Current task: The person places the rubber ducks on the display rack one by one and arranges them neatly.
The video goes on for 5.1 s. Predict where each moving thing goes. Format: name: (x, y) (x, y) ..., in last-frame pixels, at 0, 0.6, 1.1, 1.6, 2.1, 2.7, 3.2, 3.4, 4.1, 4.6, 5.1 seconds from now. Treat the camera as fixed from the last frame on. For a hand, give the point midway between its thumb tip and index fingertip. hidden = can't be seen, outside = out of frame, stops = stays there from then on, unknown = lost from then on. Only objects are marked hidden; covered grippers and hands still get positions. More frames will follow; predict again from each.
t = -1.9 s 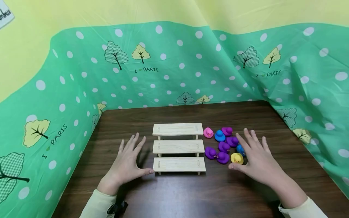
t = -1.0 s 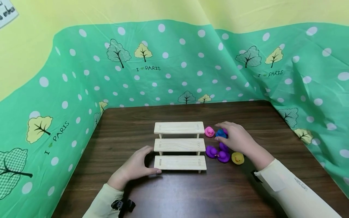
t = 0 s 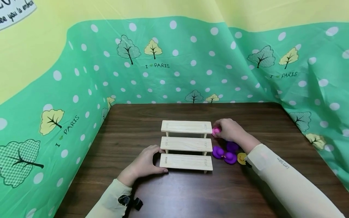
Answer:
pink rubber duck: (216, 131) (217, 132) (219, 125) (217, 120) (203, 119) (185, 122) (176, 123) (173, 123) stops
right hand: (220, 131) (222, 134) (224, 126) (223, 120) (208, 120) (188, 123) (179, 124) (176, 124) (175, 125) (181, 123) (203, 120)

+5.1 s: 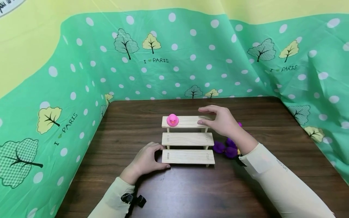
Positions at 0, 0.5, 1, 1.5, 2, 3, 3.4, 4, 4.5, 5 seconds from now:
magenta-purple rubber duck: (239, 125) (239, 125) (239, 125) (239, 125) (238, 127) (240, 127) (240, 127) (237, 124) (233, 120) (227, 117)
right hand: (204, 116) (230, 114) (244, 119) (245, 124) (245, 126) (245, 127) (246, 126) (243, 122) (239, 118) (233, 115)

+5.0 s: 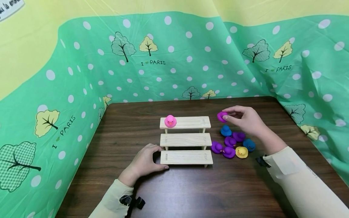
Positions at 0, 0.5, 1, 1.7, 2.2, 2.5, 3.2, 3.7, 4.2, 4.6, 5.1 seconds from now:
magenta-purple rubber duck: (222, 117) (213, 115) (205, 116) (195, 117) (189, 120) (186, 121) stops
right hand: (230, 115) (220, 113) (212, 114) (201, 116) (194, 119) (192, 120) (190, 121) (191, 120) (200, 119) (213, 117) (234, 121)

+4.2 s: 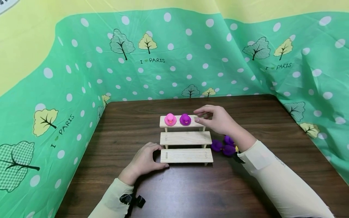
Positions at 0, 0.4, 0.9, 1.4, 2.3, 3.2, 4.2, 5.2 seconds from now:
purple rubber duck: (239, 135) (239, 135) (239, 135) (239, 135) (239, 135) (239, 134) (240, 126) (233, 122)
right hand: (200, 117) (213, 115) (234, 120) (244, 129) (246, 134) (247, 132) (247, 125) (239, 120)

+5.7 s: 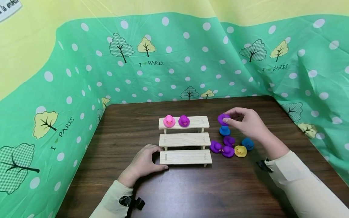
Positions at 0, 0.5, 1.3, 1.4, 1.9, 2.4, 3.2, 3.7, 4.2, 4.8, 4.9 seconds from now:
purple rubber duck: (224, 119) (216, 118) (204, 119) (204, 119) (200, 120) stops
right hand: (230, 118) (222, 116) (210, 117) (209, 118) (205, 119) (205, 120) (232, 123) (250, 138) (252, 144) stops

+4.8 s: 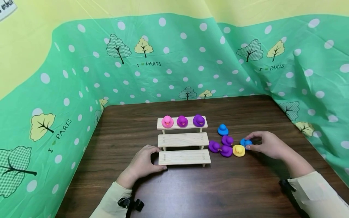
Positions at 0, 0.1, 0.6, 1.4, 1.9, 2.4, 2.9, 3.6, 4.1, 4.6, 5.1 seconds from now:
blue rubber duck: (246, 144) (246, 143) (247, 140) (231, 136) (217, 137) (203, 139) (188, 139) (174, 140) (170, 140) stops
right hand: (251, 144) (251, 144) (252, 140) (238, 135) (223, 137) (209, 139) (194, 139) (180, 139) (174, 139) (173, 139) (176, 139)

